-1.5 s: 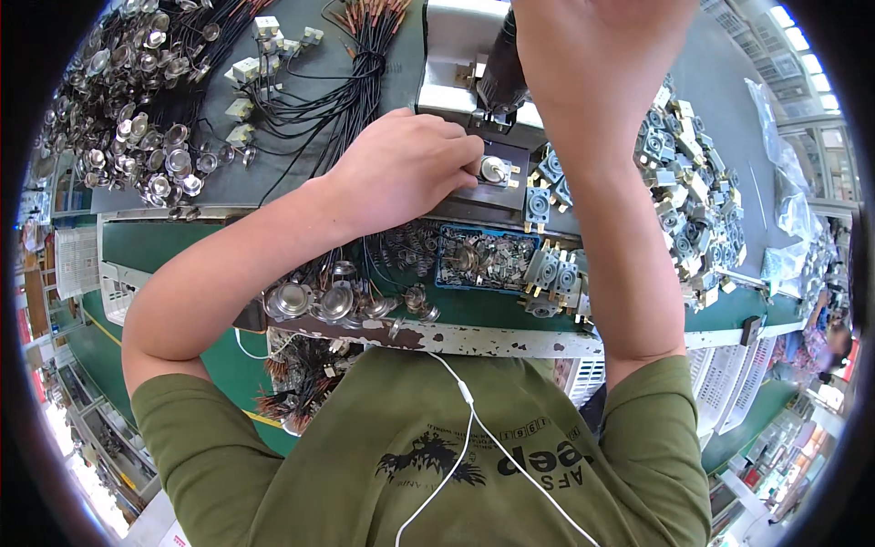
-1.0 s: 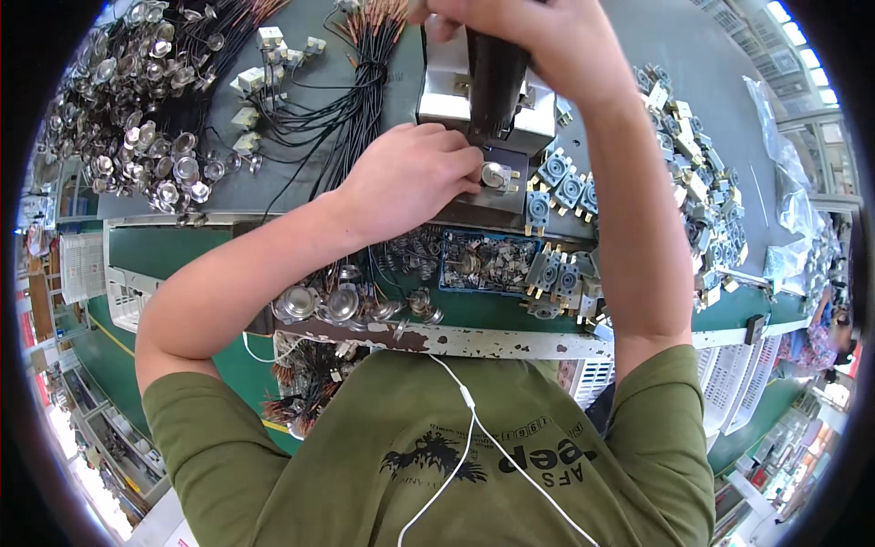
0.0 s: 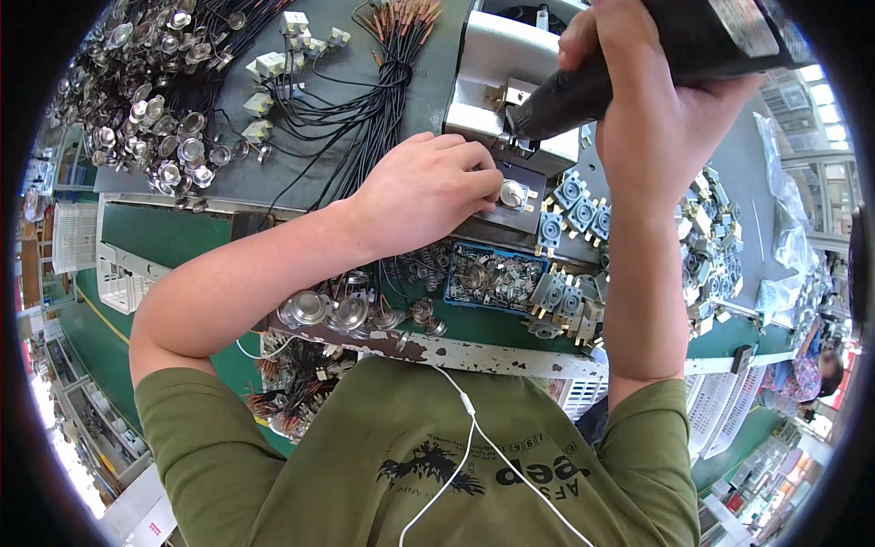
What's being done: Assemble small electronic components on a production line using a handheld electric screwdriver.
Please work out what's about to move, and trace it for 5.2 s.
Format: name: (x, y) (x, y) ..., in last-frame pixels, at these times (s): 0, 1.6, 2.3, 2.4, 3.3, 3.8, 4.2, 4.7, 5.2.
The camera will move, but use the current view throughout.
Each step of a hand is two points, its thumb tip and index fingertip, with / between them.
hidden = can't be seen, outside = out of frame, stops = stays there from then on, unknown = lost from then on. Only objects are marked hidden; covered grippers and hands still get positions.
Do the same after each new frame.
black electric screwdriver: (656, 57) (560, 118) (579, 114) (582, 112) (668, 31) stops
thermostat switch with metal capsule and black lead: (514, 194) (514, 194) (514, 194) (514, 194) outside hidden hidden hidden hidden
left hand: (486, 207)/(486, 195) (476, 203)/(478, 194) (485, 194)/(484, 165) (486, 193)/(484, 163) outside (405, 82)/(406, 80) (365, 88)/(390, 58) (362, 56)/(368, 48) outside
right hand: (646, 14)/outside (492, 61)/outside (471, 79)/(519, 19) (469, 81)/(513, 17) (680, 101)/(787, 113) (712, 232)/(755, 195) (544, 219)/(546, 196) (550, 211)/(555, 185) outside

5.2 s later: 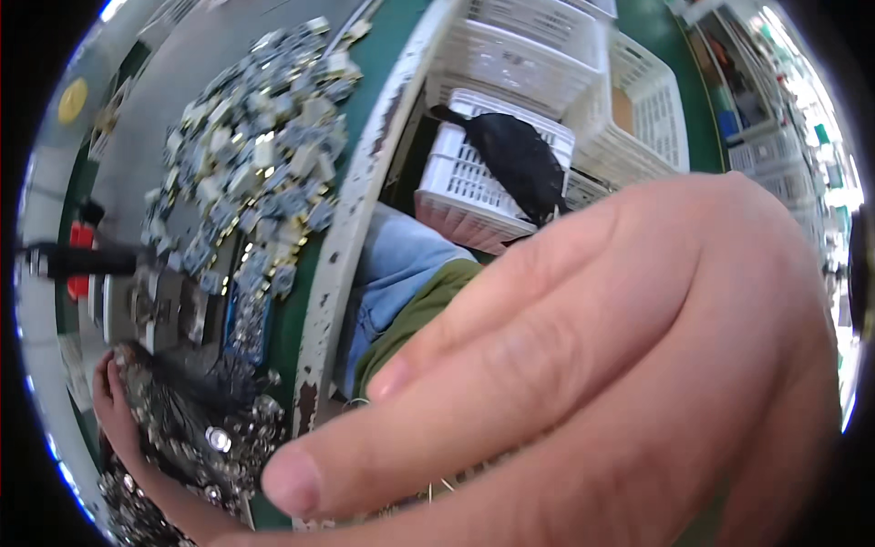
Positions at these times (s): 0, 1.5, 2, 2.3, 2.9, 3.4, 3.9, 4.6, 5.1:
left hand: (109, 367)/(109, 353) outside outside (326, 20)/(324, 14) (105, 353)/(100, 327) (174, 420)/(157, 399) (220, 468)/(202, 450) (231, 484)/(216, 469) (258, 520)/(243, 517)
right hand: (471, 403)/(418, 446) (727, 318)/(735, 299) (717, 322)/(724, 298) (705, 340)/(718, 328) (520, 140)/(444, 133) outside/(390, 1) outside (288, 0)/(220, 0) (488, 223)/(487, 226)

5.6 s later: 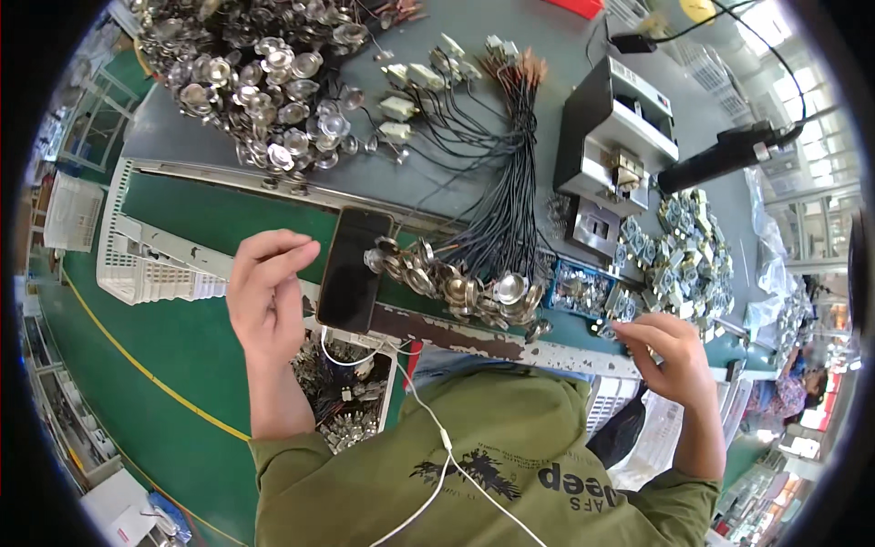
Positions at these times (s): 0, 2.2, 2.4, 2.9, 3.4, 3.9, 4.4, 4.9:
right hand: (640, 342)/(624, 328) (786, 299)/(788, 267) (695, 193)/(696, 168) (640, 187)/(636, 167) (673, 246)/(681, 222) (603, 256)/(609, 225) (628, 212)/(624, 179) (605, 279)/(608, 263)

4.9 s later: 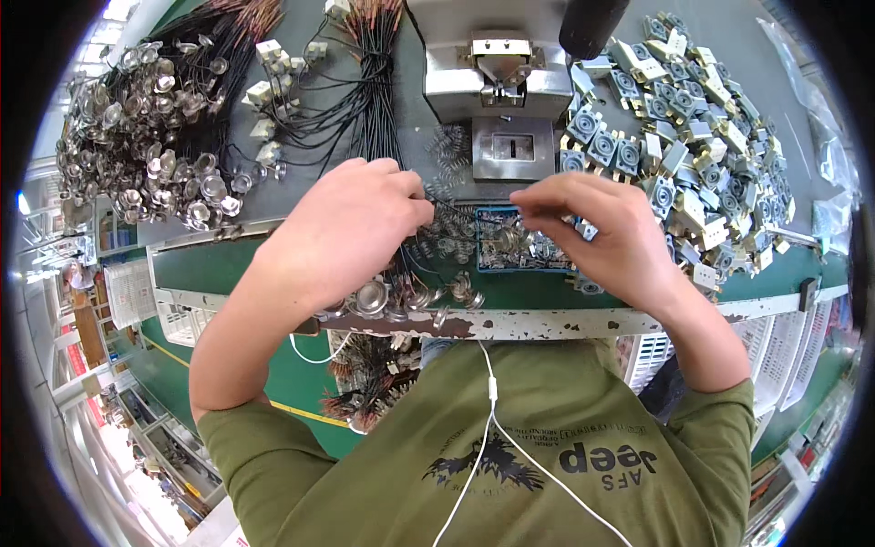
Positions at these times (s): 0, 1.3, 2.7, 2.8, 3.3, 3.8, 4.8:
small bunch of black leads with metal capsules: (458, 290) (458, 290) (492, 260) (499, 260) (513, 260) (508, 257) (518, 254)
left hand: (399, 236)/(413, 221) (382, 237)/(398, 232) (355, 208)/(360, 186) (389, 217)/(397, 172) (413, 232)/(427, 209) (409, 237)/(410, 223) (395, 235)/(403, 217)
right hand: (535, 222)/(524, 200) (482, 281)/(480, 262) (425, 192)/(431, 193) (435, 198)/(435, 186) (457, 191)/(457, 177) (456, 203)/(455, 191) (473, 186)/(476, 177)

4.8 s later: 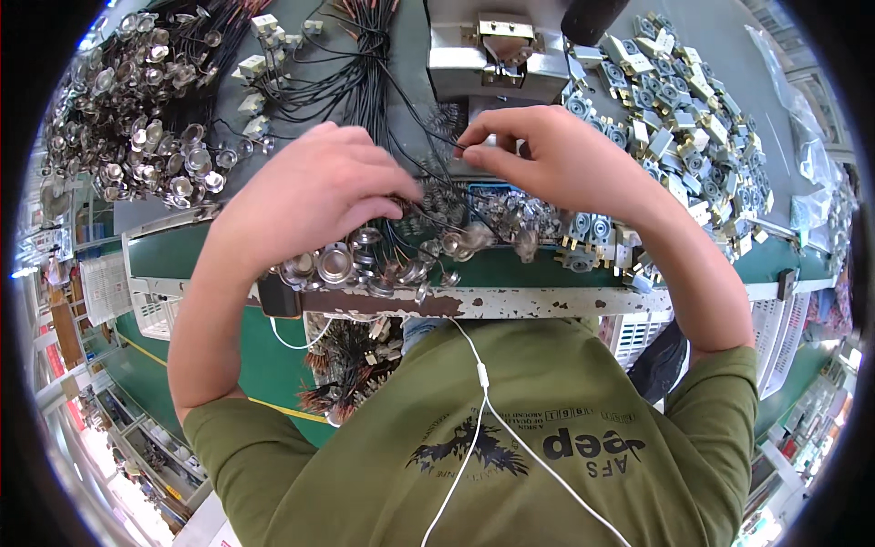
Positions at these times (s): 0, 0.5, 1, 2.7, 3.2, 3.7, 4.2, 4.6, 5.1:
grey switch block with brass terminals: hidden hidden hidden hidden hidden (612, 48) (619, 108) (511, 119) (513, 126)
small bunch of black leads with metal capsules: (514, 226) (497, 220) (509, 221) (472, 245) hidden hidden hidden hidden hidden
right hand: (472, 158)/(474, 152) (454, 170)/(455, 164) (467, 179)/(446, 168) (587, 181)/(577, 159) (570, 182)/(565, 145) (619, 70)/(621, 51) (640, 95)/(605, 78) (520, 136)/(515, 99) (525, 159)/(517, 119)

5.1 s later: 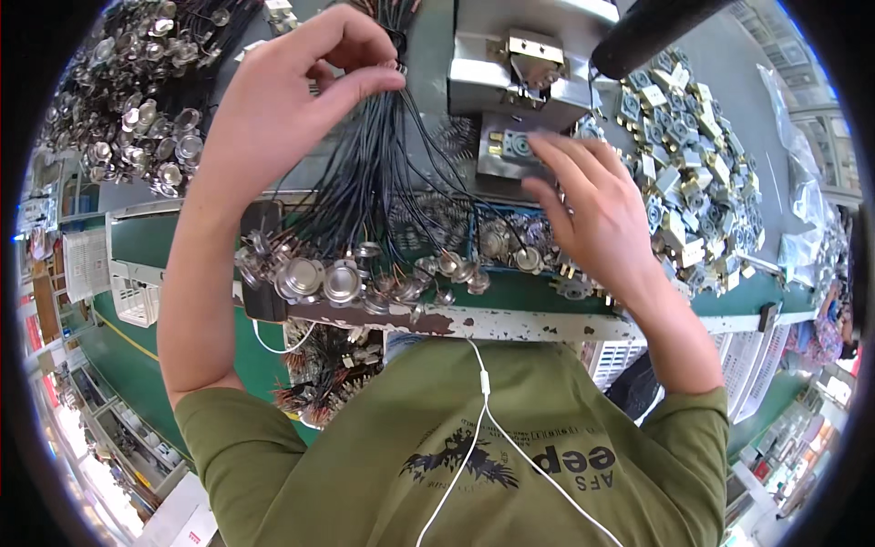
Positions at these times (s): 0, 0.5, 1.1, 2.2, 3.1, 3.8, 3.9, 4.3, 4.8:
black electric screwdriver: (654, 30) (654, 30) (654, 30) (654, 30) (654, 30) (654, 30) (654, 30) (654, 30) (647, 59)
round metal capsule with black lead: (528, 258) hidden hidden (598, 188) (579, 188) (572, 159) (548, 166) (522, 238) (527, 148)
left hand: (381, 79)/(381, 62) (412, 73)/(398, 58) (509, 146)/(511, 137) (517, 189)/(520, 171) (488, 173)/(485, 162) (497, 188)/(493, 156) (499, 187)/(479, 154) (490, 231)/(493, 198) (517, 160)/(530, 129)
right hand: (535, 185)/(532, 143) (556, 216)/(544, 192) (548, 236)/(538, 209) (585, 202)/(583, 156) (578, 206)/(556, 160) (564, 183)/(570, 121) (559, 180)/(553, 122) (636, 143)/(645, 108) outside

